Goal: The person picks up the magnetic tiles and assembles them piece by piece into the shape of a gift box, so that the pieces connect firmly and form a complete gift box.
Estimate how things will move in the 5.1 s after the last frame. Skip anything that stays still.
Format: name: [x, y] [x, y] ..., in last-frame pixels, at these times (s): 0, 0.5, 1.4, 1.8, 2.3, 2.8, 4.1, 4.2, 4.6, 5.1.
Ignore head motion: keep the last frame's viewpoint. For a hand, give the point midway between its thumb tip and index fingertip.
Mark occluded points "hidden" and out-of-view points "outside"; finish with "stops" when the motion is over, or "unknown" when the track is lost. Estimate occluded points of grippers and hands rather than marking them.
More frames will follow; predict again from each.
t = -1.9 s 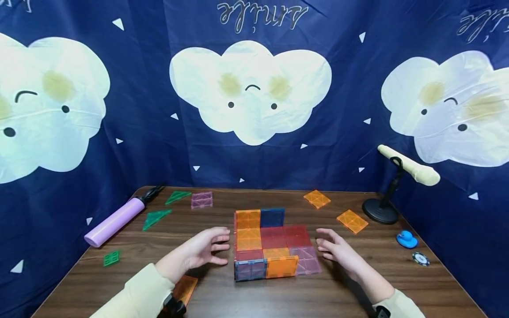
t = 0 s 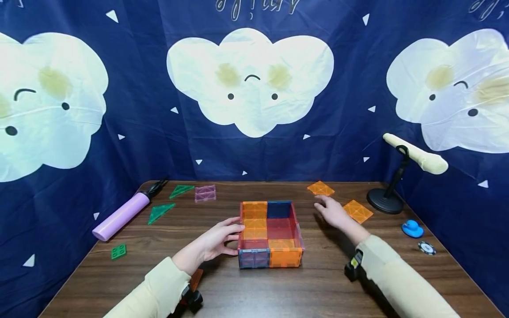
orange square magnetic tile: [321, 189] [318, 193] [319, 213] [313, 208] [279, 194] [253, 211] stops
orange square magnetic tile: [358, 211] [358, 211] [358, 211] [358, 211] [358, 211] [358, 211] [350, 209] [352, 208] [340, 214] [340, 214]
left hand: [234, 223] [235, 223] [235, 224] [235, 223] [234, 223] [234, 223] [238, 209] stops
right hand: [308, 201] [311, 204] [311, 220] [307, 210] [272, 198] [247, 213] [337, 210] [340, 214] [332, 222] [333, 219]

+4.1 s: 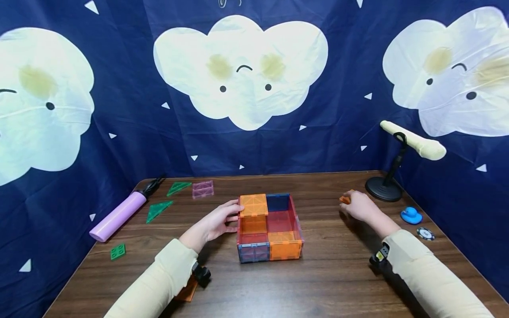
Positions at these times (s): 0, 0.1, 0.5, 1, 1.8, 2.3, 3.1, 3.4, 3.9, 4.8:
orange square magnetic tile: [348, 200] [350, 198] [338, 205] [338, 205] [291, 198] [280, 205] stops
orange square magnetic tile: [186, 290] [186, 290] [186, 290] [186, 290] [186, 290] [186, 290] [178, 286] [182, 284] [200, 247] [256, 230]
left hand: [235, 204] [235, 205] [235, 204] [234, 204] [234, 205] [234, 204] [192, 273] [185, 287] [202, 250] [258, 233]
right hand: [335, 201] [338, 205] [330, 214] [332, 210] [283, 202] [271, 209] [280, 200] stops

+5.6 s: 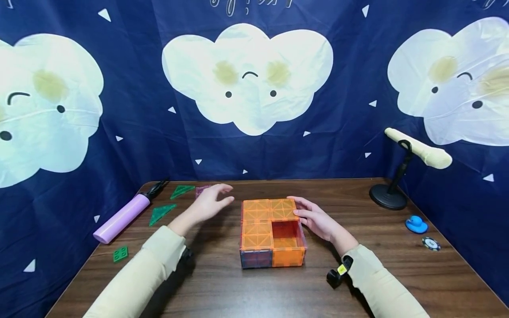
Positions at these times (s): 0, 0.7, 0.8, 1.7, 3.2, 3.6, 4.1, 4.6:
purple square magnetic tile: [202, 191] [212, 203] [213, 203] [253, 198] [288, 227] stops
left hand: [225, 195] [204, 210] [205, 209] [244, 206] [239, 201] [237, 207] [230, 219] [229, 219]
right hand: [284, 205] [284, 205] [284, 205] [285, 204] [291, 224] [292, 234] [296, 225] [302, 217]

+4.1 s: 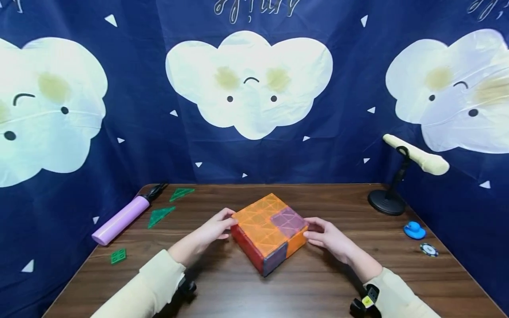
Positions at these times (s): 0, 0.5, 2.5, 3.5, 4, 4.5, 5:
green triangular magnetic tile: [159, 215] [159, 215] [183, 219] [205, 227] [221, 218] [261, 211] [261, 212]
left hand: [230, 222] [229, 222] [176, 231] [196, 230] [207, 215] [249, 208] [252, 210]

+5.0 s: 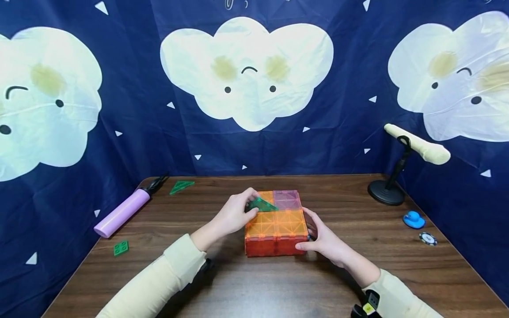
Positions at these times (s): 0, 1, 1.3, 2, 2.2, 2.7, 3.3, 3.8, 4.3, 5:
green triangular magnetic tile: [181, 185] [185, 184] [190, 190] [203, 206] [204, 206] [212, 206] [264, 183] [292, 194] [291, 204] [288, 205]
left hand: [251, 203] [176, 192] unknown

